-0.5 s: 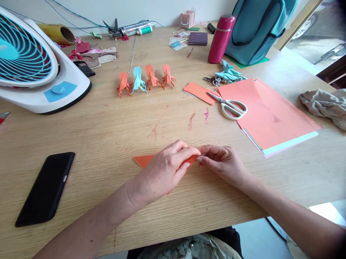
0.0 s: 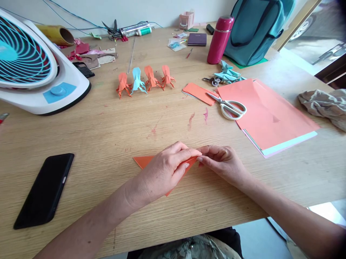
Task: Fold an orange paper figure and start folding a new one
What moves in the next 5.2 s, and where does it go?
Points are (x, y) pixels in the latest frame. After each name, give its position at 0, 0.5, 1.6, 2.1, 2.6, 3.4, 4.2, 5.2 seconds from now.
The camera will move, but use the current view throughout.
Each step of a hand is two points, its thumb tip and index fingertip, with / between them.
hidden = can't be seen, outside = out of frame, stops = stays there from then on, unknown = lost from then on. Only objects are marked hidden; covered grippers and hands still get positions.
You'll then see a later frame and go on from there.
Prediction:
orange folded paper triangle: (168, 168) (166, 166) (164, 165) (163, 164) (159, 165) (160, 166) (163, 167) (165, 167)
left hand: (185, 163)/(204, 158) (187, 161)/(203, 157) (187, 160)/(202, 158) (188, 160)/(199, 159) (185, 164)/(196, 163) (187, 162)/(201, 159) (189, 163)/(204, 161) (185, 161)/(190, 166)
right hand: (197, 161)/(192, 156) (198, 157)/(194, 157) (198, 157)/(197, 157) (199, 157)/(198, 154) (203, 158)/(199, 159) (197, 157)/(198, 159) (198, 159)/(198, 161) (198, 160)/(199, 161)

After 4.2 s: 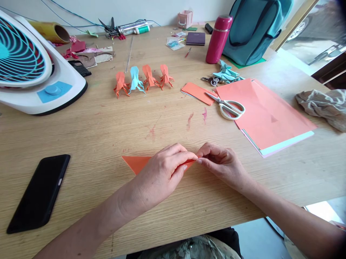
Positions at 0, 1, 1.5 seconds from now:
left hand: (188, 164)/(203, 162) (183, 162)/(189, 166) (186, 161)/(192, 166)

